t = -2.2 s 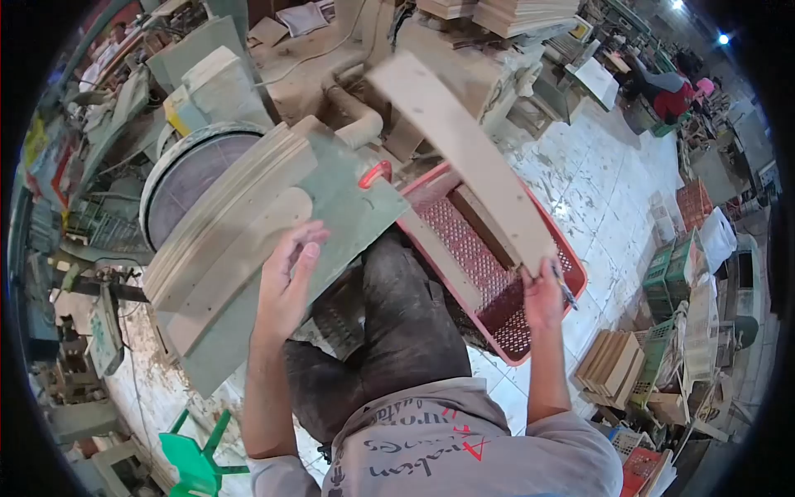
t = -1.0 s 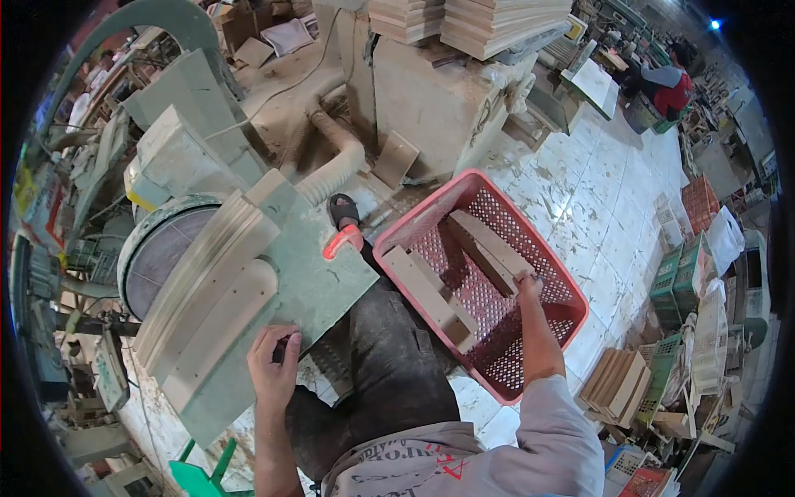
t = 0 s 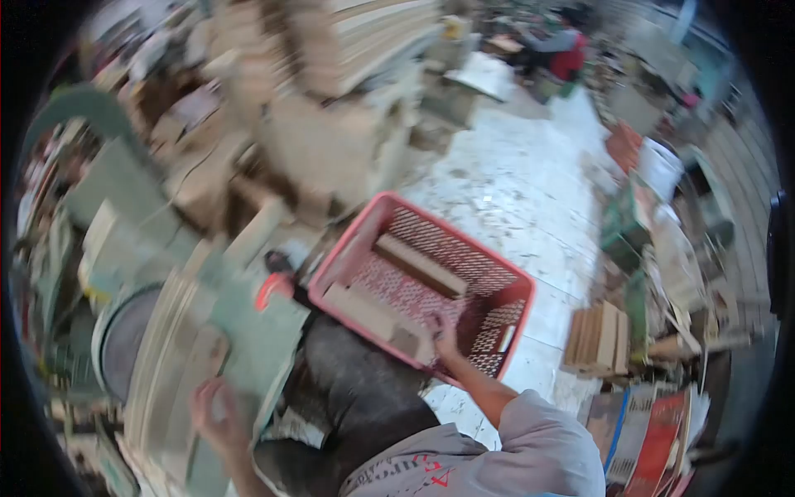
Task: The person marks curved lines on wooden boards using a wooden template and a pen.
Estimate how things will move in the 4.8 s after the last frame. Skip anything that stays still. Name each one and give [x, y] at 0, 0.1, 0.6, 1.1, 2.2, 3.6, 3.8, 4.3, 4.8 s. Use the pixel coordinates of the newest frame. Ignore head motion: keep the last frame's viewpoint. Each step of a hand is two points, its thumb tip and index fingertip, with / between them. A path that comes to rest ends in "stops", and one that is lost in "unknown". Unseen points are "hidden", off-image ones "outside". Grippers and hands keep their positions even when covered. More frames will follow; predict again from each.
square-ended wooden board: [181, 367] [181, 367] [181, 367] [163, 376] [165, 428] [227, 429] [227, 428] [231, 440] [231, 440]
wooden template with rounded end: [196, 391] [196, 391] [196, 391] [196, 391] [196, 391] [196, 391] [196, 391] [194, 404] [226, 424]
black and clear pen: [454, 310] [446, 320] [391, 382] [392, 381] [354, 417] [306, 372] [294, 363] [255, 354] [302, 353]
left hand: [221, 393]/[216, 384] [184, 391]/[174, 378] [181, 395]/[166, 380] [175, 405]/[161, 395] [171, 453]/[161, 444] [207, 496]/[196, 489] [193, 496]/[185, 490] [174, 482]/[173, 474] outside/[198, 492]
right hand: [427, 326]/[433, 312] [413, 335]/[414, 322] [369, 368]/[368, 354] [369, 371]/[364, 359] [321, 407]/[310, 387] [271, 359]/[268, 346] [262, 348]/[255, 337] [232, 349]/[216, 341] [271, 349]/[261, 338]

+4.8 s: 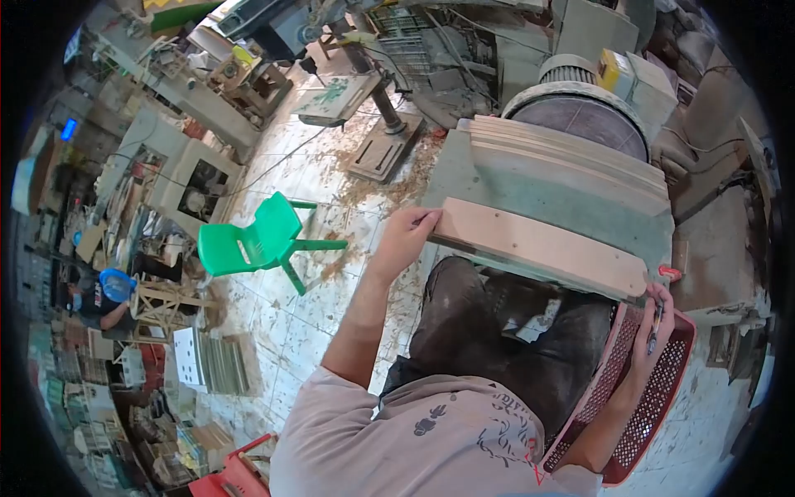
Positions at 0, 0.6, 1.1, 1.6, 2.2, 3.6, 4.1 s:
wooden template with rounded end: [542, 246] [536, 246] [541, 247] [565, 251] [564, 247] [545, 246] [536, 247]
black and clear pen: [655, 328] [649, 330] [651, 329] [633, 287] [634, 283] [648, 320] [650, 317]
left hand: [436, 215]/[439, 213] [434, 217]/[438, 212] [435, 223]/[435, 215] [449, 243]/[461, 211] [449, 243]/[460, 216] [438, 217]/[435, 211] [440, 218]/[438, 208]
right hand: [653, 299]/[654, 285] [649, 300]/[649, 287] [647, 300]/[648, 287] [614, 299]/[625, 257] [613, 296]/[626, 265] [642, 283]/[643, 287] [646, 283]/[644, 286]

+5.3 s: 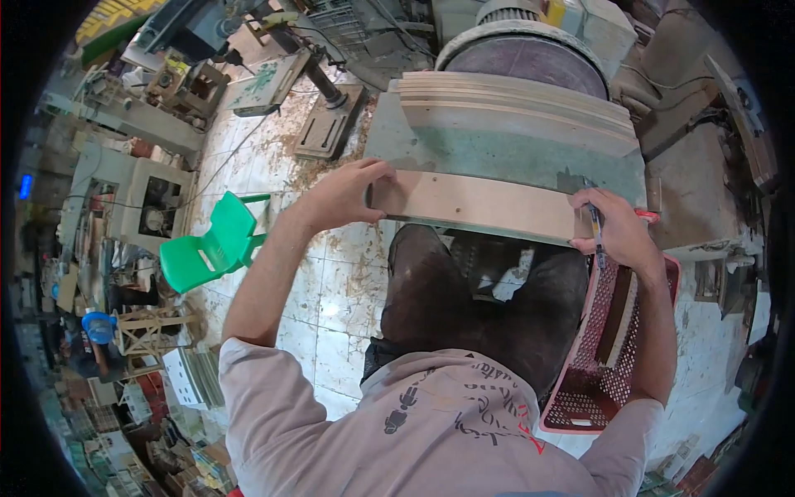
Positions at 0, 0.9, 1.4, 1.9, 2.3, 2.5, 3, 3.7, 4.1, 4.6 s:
black and clear pen: [598, 236] [630, 250] [609, 244] [582, 225] [582, 223] [580, 224] [604, 228] [613, 249] [621, 248] [629, 257]
left hand: [380, 216]/[391, 180] [372, 195]/[378, 189] [356, 196]/[348, 167] [385, 219]/[399, 184] [384, 217]/[400, 182] [384, 217]/[397, 182] [354, 177]/[352, 159] [349, 195]/[351, 187] [391, 184]/[388, 162] [573, 240]/[585, 207]
right hand: [578, 248]/[581, 204] [615, 223]/[619, 221] [593, 215]/[605, 199] [561, 240]/[561, 198] [561, 240]/[562, 198] [562, 240]/[564, 199] [577, 224]/[587, 191] [599, 214]/[600, 216] [615, 211]/[610, 206] [630, 217]/[622, 206]

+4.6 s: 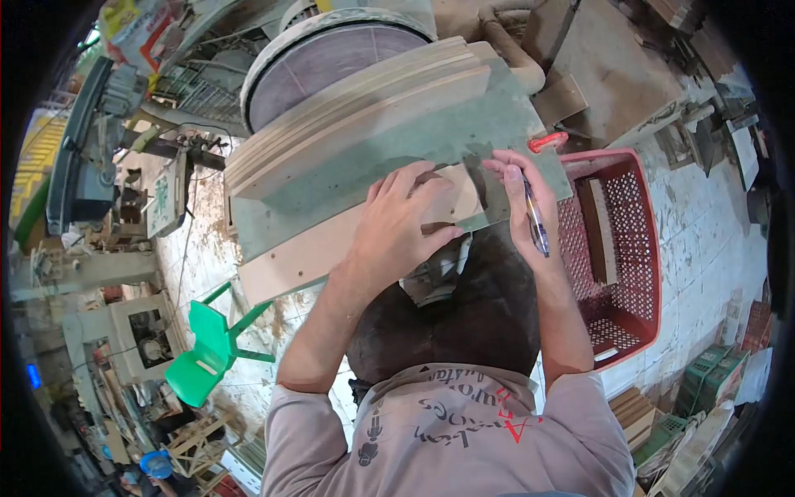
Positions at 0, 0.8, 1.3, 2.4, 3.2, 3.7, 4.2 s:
wooden template with rounded end: [358, 239] [376, 230] [371, 234] [377, 239] [378, 233] stops
black and clear pen: [533, 214] [548, 193] [531, 143] [512, 145] [532, 163] [530, 164] [549, 202]
right hand: [509, 167]/[499, 155] [523, 167]/[507, 147] [494, 145]/[487, 147] [460, 166]/[471, 156] [478, 170]/[487, 169] [475, 170]/[484, 167] [502, 203]/[510, 192]

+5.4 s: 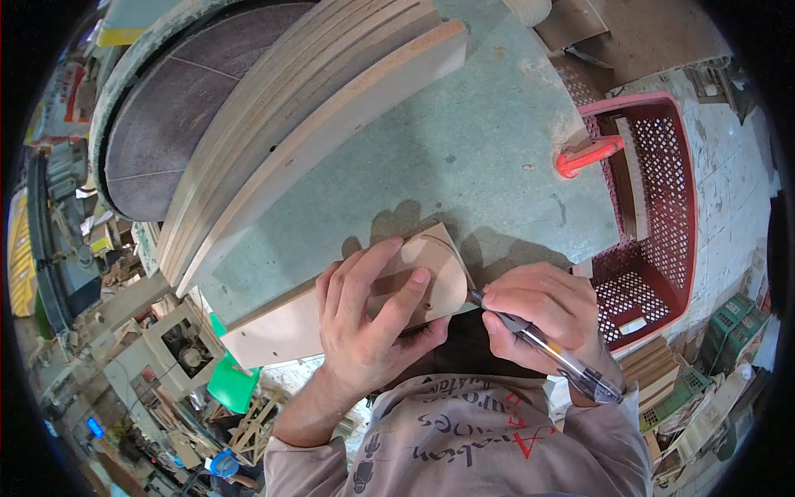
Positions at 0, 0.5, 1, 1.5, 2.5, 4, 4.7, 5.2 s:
black and clear pen: [544, 345] [547, 350] [548, 346] [548, 348] [561, 311] [524, 195] [561, 256] [565, 324]
right hand: [486, 314]/[495, 295] [488, 326]/[489, 312] [484, 322]/[488, 310] [486, 323]/[490, 311] [486, 295]/[494, 273] [443, 237]/[445, 221] [479, 264]/[481, 245] [498, 309]/[505, 289]

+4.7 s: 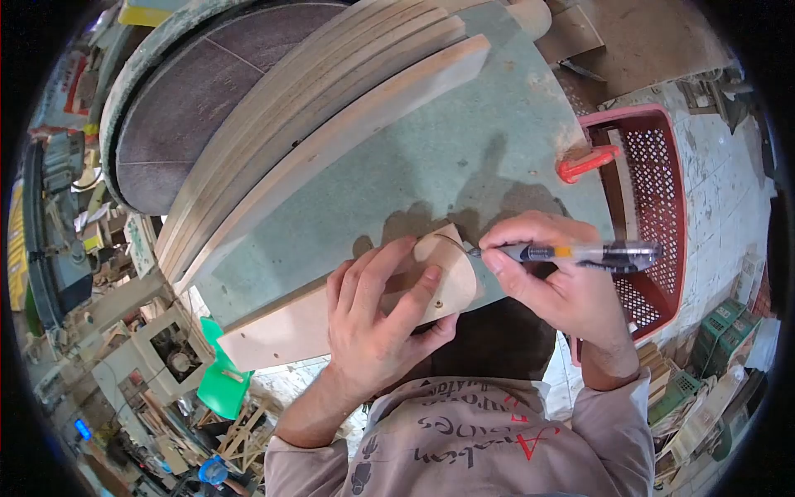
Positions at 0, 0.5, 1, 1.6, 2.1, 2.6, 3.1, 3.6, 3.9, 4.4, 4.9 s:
square-ended wooden board: [337, 281] [337, 281] [337, 281] [337, 281] [337, 281] [337, 281] [326, 290] [332, 323] [434, 390] [364, 393] [707, 223]
wooden template with rounded end: [347, 307] [346, 300] [345, 299] [343, 298] [333, 290] [319, 244] [323, 185] stops
black and clear pen: [565, 253] [568, 318] [557, 317] [536, 355] [556, 365] [582, 396] [573, 427] [550, 418] [579, 424] [567, 445] [673, 373]
right hand: [490, 262]/[491, 244] [506, 305]/[513, 285] [497, 301]/[503, 275] [492, 334]/[494, 319] [509, 346]/[517, 335] [549, 374]/[557, 360] [548, 397]/[547, 381] [524, 390]/[518, 365] [533, 422]/[555, 367] [533, 428]/[549, 414] [687, 352]/[686, 343]

